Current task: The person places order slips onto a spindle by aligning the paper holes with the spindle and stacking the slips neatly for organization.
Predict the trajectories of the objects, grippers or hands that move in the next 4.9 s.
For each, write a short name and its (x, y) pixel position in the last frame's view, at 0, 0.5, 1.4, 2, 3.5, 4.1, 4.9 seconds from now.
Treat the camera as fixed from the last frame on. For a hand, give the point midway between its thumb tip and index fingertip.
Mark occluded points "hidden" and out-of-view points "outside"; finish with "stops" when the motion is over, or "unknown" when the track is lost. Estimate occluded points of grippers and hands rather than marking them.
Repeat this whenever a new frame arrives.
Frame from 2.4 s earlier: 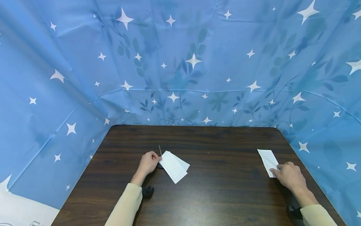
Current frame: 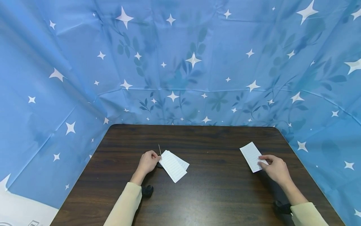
white lined order slip: (253, 157) (246, 155) (236, 153) (228, 151) (212, 149) (205, 148) (197, 146)
right hand: (263, 162) (256, 160) (245, 158) (237, 155) (222, 154) (215, 153) (207, 151)

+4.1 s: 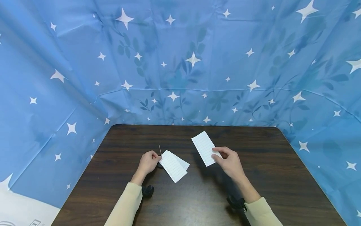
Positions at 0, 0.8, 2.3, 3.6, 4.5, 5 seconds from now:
white lined order slip: (205, 148) (197, 146) (182, 145) (176, 147) (172, 147) (170, 148)
left hand: (162, 159) (162, 158) (162, 158) (158, 154) (159, 139) (158, 140)
right hand: (215, 153) (207, 151) (192, 149) (186, 150) (181, 151) (182, 151)

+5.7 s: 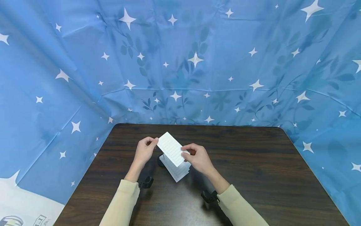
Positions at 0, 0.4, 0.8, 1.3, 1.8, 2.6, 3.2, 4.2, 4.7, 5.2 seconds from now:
white lined order slip: (172, 149) (172, 150) (172, 150) (172, 151) (172, 152) (173, 155) (173, 157) (174, 160) (174, 161) (174, 163)
left hand: (160, 142) (160, 143) (160, 143) (161, 144) (161, 144) (162, 148) (162, 150) (162, 154) (163, 155) (163, 157)
right hand: (184, 152) (184, 153) (184, 154) (184, 156) (184, 156) (184, 158) (185, 160) (185, 163) stops

